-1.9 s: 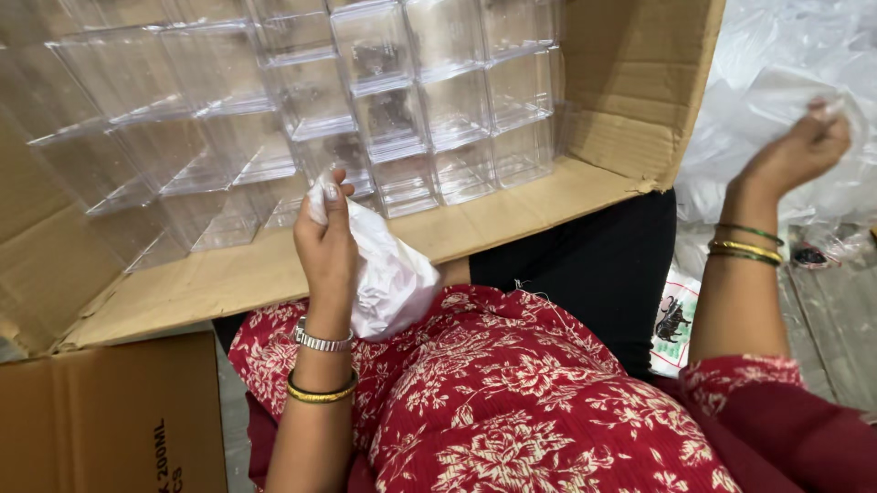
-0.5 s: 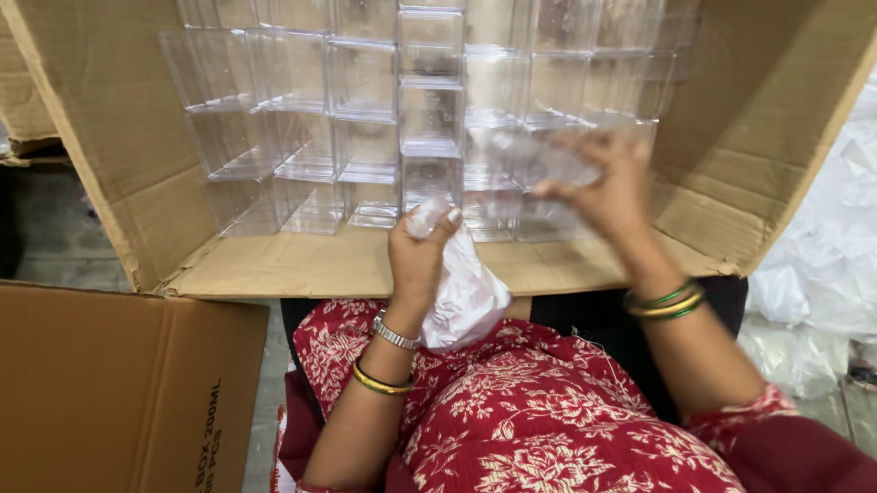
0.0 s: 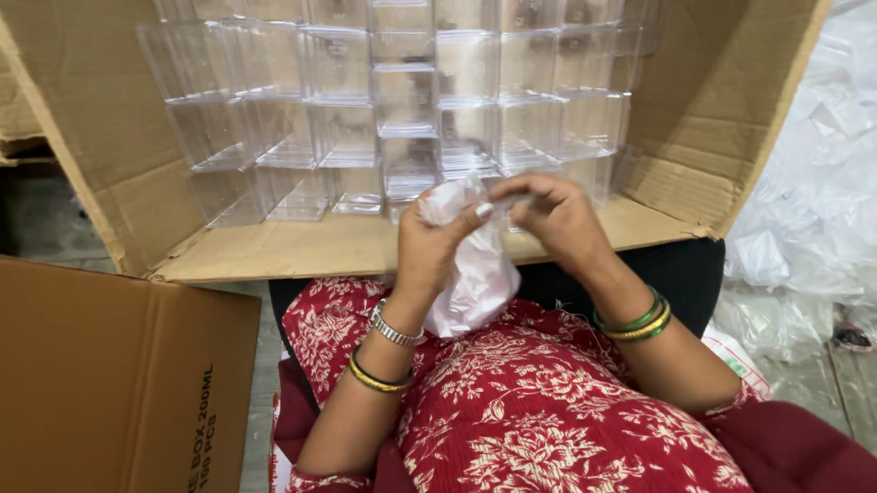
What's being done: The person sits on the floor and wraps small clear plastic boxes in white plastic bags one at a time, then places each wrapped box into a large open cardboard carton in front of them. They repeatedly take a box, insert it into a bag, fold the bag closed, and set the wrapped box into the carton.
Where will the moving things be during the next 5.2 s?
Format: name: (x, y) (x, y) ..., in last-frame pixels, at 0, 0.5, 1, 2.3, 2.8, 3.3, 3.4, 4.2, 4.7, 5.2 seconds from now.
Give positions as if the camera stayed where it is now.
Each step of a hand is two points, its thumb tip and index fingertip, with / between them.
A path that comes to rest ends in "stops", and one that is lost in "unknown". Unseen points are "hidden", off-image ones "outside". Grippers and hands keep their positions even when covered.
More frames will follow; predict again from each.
bunch of white plastic bags: (469, 267) (491, 293) (507, 306) (492, 278) (491, 283) (482, 277) (481, 279) (465, 294) (474, 296) (466, 305)
clear plastic box: (496, 219) (535, 265) (542, 280) (585, 282) hidden hidden hidden hidden hidden hidden
thin white plastic bag: hidden (529, 276) (534, 279) (578, 294) hidden hidden hidden hidden hidden hidden
left hand: (481, 211)/(472, 193) (507, 231)/(500, 222) (487, 227)/(494, 237) (513, 202)/(512, 203) (501, 217)/(501, 202) (497, 225)/(493, 214) (498, 225)/(487, 217) (460, 239)/(449, 229) (461, 233)/(460, 234) (435, 224)/(442, 241)
right hand: (497, 221)/(496, 196) (544, 220)/(548, 213) (582, 207)/(571, 219) (583, 235)/(556, 213) unknown

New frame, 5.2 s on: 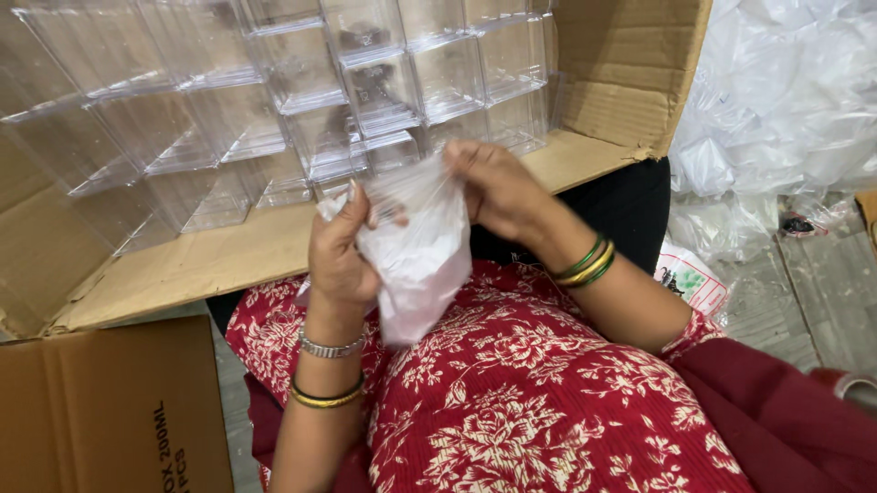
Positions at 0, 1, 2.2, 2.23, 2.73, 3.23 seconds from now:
bunch of white plastic bags: (411, 274) (414, 262) (391, 248) (389, 248) (414, 289) (370, 266)
thin white plastic bag: (418, 233) (429, 152) (831, 77) (790, 80) hidden hidden
crumpled translucent plastic bag: hidden (217, 243) (427, 127) (425, 121) (435, 106) (455, 191)
left hand: (358, 194)/(371, 211) (410, 167)/(418, 172) (409, 181)/(403, 168) (407, 180)/(402, 167) (450, 197)/(439, 178) (381, 172)/(374, 157)
right hand: (451, 150)/(441, 158) (466, 125)/(431, 120) (827, 48)/(836, 41) (821, 49)/(831, 42) (583, 88)/(574, 79) (452, 161)/(447, 145)

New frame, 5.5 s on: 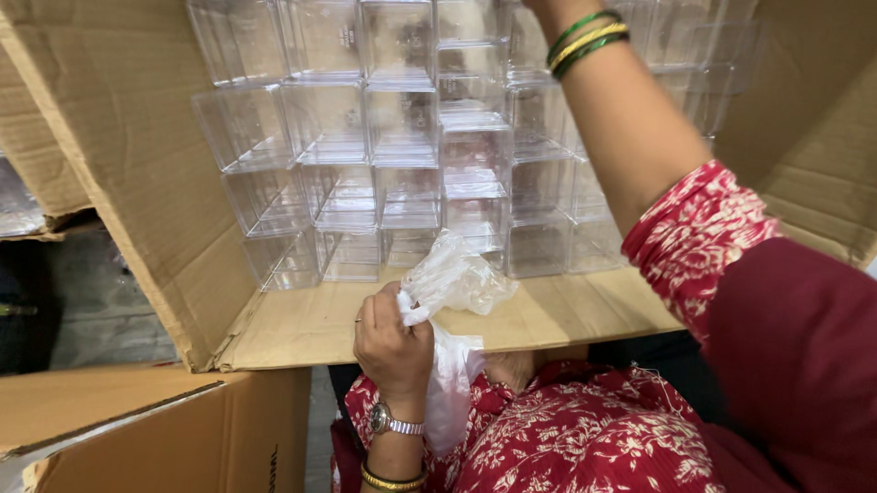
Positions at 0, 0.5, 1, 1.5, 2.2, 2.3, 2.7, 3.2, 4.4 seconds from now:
bunch of white plastic bags: (444, 370) (445, 369) (441, 360) (500, 364) (555, 395) (566, 407) (580, 417) (580, 422) (430, 367)
clear plastic box: hidden hidden (533, 5) (559, 244) (592, 301) (595, 308) (593, 330) (589, 330) hidden
left hand: (408, 307)/(397, 285) (407, 297)/(395, 282) (406, 285)/(388, 289) (484, 288)/(472, 248) (551, 317)/(541, 277) (562, 346)/(555, 273) (573, 358)/(557, 279) (571, 361)/(558, 287) (407, 290)/(392, 282)

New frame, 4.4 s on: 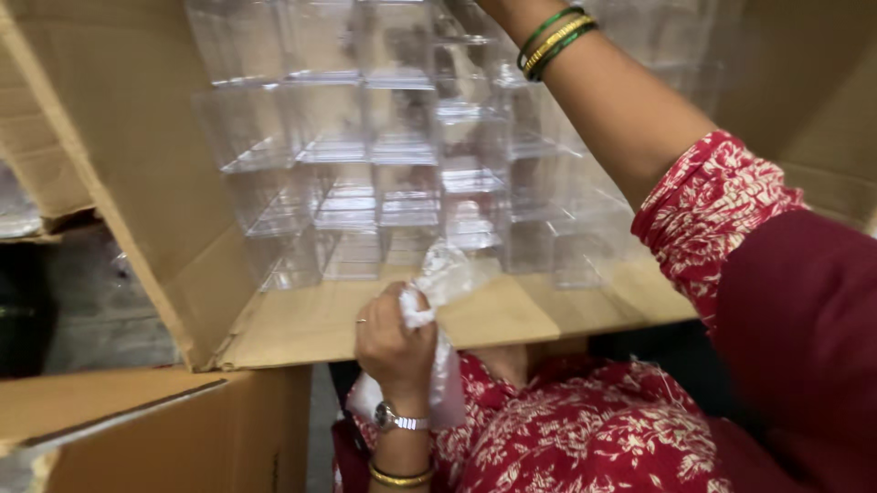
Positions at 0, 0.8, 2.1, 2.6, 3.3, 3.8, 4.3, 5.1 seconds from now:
bunch of white plastic bags: (437, 367) (432, 363) (405, 365) (402, 370) (545, 444) (559, 444) (507, 448) (515, 370)
crumpled translucent plastic bag: (452, 271) (443, 254) (414, 291) hidden hidden hidden hidden hidden
clear plastic box: hidden (401, 86) (483, 263) stops
clear plastic box: hidden hidden hidden (531, 269) (551, 278) stops
thin white plastic bag: hidden hidden hidden hidden hidden (595, 443) (458, 482) (502, 308)
left hand: (412, 291)/(398, 283) (409, 292)/(393, 283) (369, 289)/(358, 287) (374, 281)/(357, 272) (549, 356)/(538, 340) (548, 334)/(546, 346) (519, 326)/(539, 361) (495, 263)/(485, 266)

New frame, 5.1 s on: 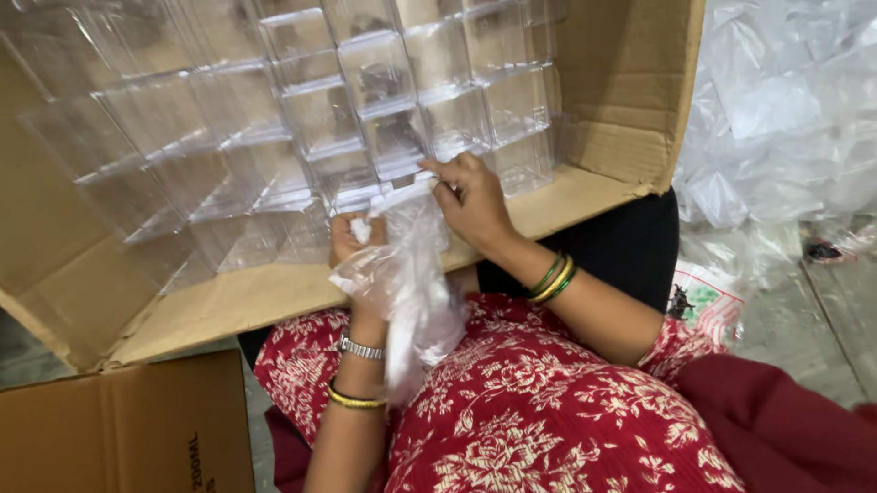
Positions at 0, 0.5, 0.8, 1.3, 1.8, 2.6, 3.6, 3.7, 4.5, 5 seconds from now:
bunch of white plastic bags: (422, 315) (401, 308) (397, 328) (434, 337) (445, 327) (437, 338) (424, 337) (429, 340) (446, 336) (454, 337)
clear plastic box: (414, 212) (412, 219) (417, 200) (504, 312) (805, 108) hidden hidden hidden hidden hidden
thin white plastic bag: (397, 260) (378, 161) (399, 172) (494, 326) (804, 108) hidden hidden hidden hidden hidden
thin white plastic bag: hidden hidden hidden hidden hidden hidden hidden (439, 293) (453, 309) (465, 309)
left hand: (383, 220)/(375, 225) (363, 206)/(363, 213) (382, 231)/(378, 217) (436, 223)/(441, 224) (445, 245)/(424, 201) (417, 242)/(388, 193) (403, 256)/(375, 236) (411, 254)/(385, 241) (418, 240)/(399, 236) (403, 223)/(410, 226)
right hand: (441, 192)/(425, 168) (439, 191)/(426, 177) (442, 179)/(427, 168) (496, 269)/(473, 263) (855, 100)/(850, 111) (696, 80)/(689, 91) (456, 224)/(444, 186) (449, 228)/(436, 188) (478, 203)/(476, 201) (477, 208)/(468, 208)

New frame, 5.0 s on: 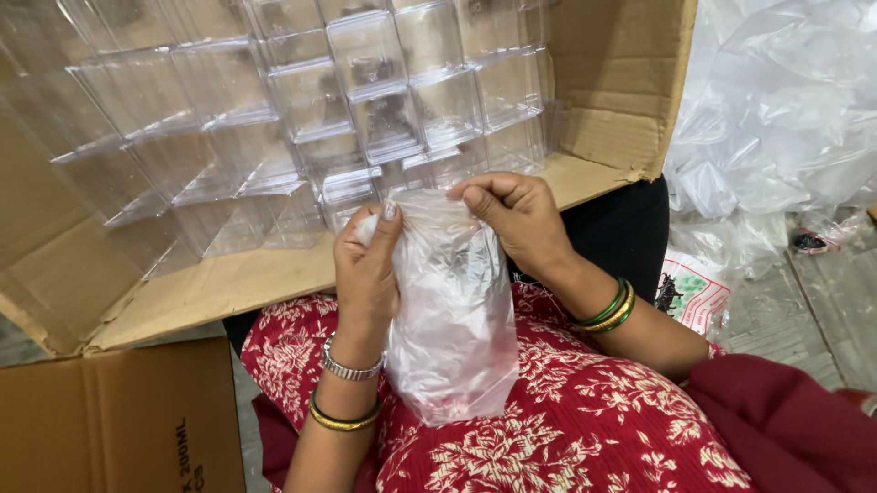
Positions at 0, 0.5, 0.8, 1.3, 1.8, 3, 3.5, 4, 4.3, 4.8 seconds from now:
bunch of white plastic bags: (441, 322) (430, 302) (421, 290) (438, 283) (438, 284) (403, 266) (385, 327) (362, 259) (374, 267) (371, 288)
clear plastic box: (349, 194) (349, 194) (349, 194) (349, 194) (349, 194) (349, 194) (349, 194) (349, 194) (343, 198) (372, 222)
clear plastic box: (436, 175) (436, 175) (438, 193) (476, 229) (582, 232) hidden hidden hidden hidden hidden
thin white plastic bag: (452, 294) (466, 240) (443, 241) (470, 241) (581, 233) hidden hidden hidden hidden hidden
thin white plastic bag: hidden hidden hidden hidden hidden (408, 220) (397, 298) (370, 208) (374, 216) (383, 232)
left hand: (391, 207)/(398, 210) (404, 198)/(403, 205) (394, 195)/(381, 185) (416, 195)/(424, 192) (425, 198)/(423, 190) (357, 192)/(379, 204) (343, 269)/(353, 276) (341, 205)/(334, 208) (341, 204)/(336, 199) (334, 215)/(340, 216)
right hand: (466, 193)/(457, 193) (474, 160)/(478, 139) (472, 182)/(444, 150) (487, 166)/(461, 143) (589, 221)/(572, 207) (434, 219)/(426, 179) (415, 250)/(418, 268) (398, 166)/(403, 147) (397, 173)/(385, 167) (402, 177)/(374, 173)

